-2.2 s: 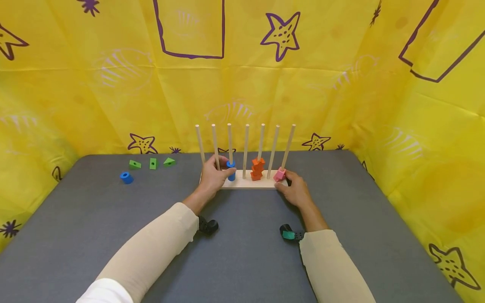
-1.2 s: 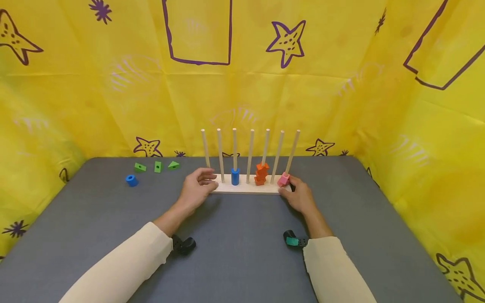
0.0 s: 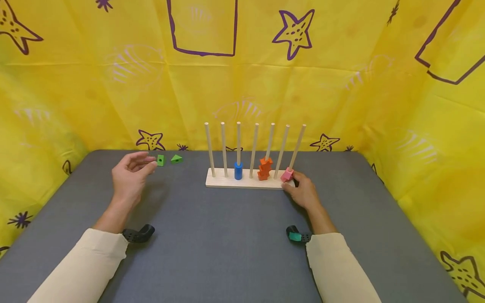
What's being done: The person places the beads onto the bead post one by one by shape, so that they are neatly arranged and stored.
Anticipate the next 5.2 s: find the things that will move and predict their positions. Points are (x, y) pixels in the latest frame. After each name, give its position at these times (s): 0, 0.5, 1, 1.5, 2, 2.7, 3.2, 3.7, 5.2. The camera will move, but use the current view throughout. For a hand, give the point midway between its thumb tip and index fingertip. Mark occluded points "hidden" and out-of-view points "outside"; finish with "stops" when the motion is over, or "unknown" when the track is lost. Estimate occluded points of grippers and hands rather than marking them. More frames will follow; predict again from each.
blue cylindrical bead: (134, 174) (134, 174) (133, 172) (137, 161) (160, 135) (213, 107) (231, 110) (239, 118) (238, 153)
left hand: (147, 158) (123, 159) (129, 170) (135, 158) (160, 133) (213, 105) (232, 108) (239, 115) (235, 153)

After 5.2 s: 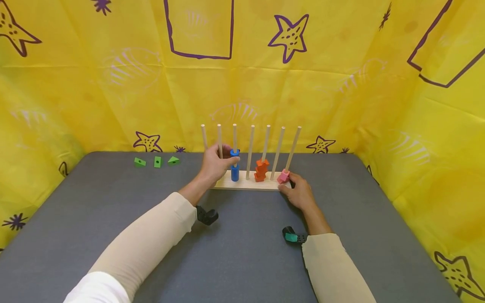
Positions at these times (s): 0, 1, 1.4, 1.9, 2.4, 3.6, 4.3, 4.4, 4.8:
left hand: (232, 154) (228, 164) (212, 167) (171, 154) (165, 150) (167, 157) (171, 160) stops

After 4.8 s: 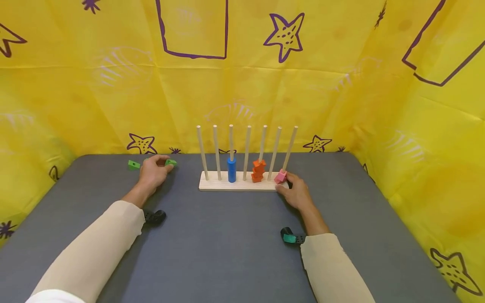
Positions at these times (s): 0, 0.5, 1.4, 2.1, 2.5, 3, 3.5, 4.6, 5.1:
green triangular bead: (171, 162) (175, 146) (192, 118) (199, 126) (199, 133) (201, 146) (203, 157) (205, 172) (206, 176)
left hand: (166, 161) (171, 141) (187, 115) (195, 122) (196, 130) (198, 145) (199, 157) (202, 173) (202, 177)

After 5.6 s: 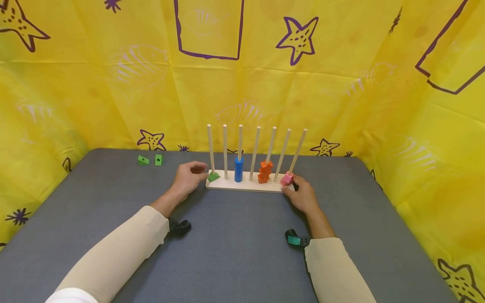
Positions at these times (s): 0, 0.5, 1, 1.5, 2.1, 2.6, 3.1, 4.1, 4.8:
green triangular bead: (158, 160) (158, 160) (158, 160) (161, 156) (163, 157) (175, 147) (191, 124) (210, 129) (212, 149)
left hand: (203, 171) (176, 159) (155, 151) (160, 154) (160, 156) (173, 143) (189, 123) (208, 127) (209, 148)

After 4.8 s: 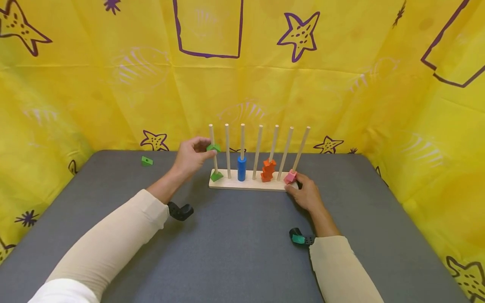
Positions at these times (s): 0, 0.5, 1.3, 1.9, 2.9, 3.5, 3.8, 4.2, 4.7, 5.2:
green triangular bead: (214, 148) (215, 158) (216, 170) stops
green triangular bead: (147, 161) (147, 161) (147, 161) (147, 161) (147, 161) (147, 161) (145, 160) (147, 161) (141, 156) (156, 145)
left hand: (211, 148) (211, 159) (211, 170) (207, 171) (150, 152) (134, 156) (137, 157) (143, 159) (140, 151) (159, 143)

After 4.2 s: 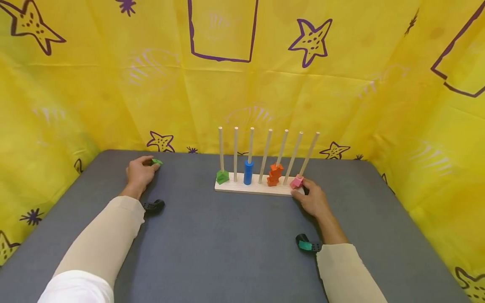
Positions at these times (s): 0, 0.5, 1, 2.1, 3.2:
green triangular bead: (157, 162) (151, 157) (169, 147) (218, 123) (221, 153)
left hand: (150, 160) (147, 152) (168, 145) (218, 120) (220, 154)

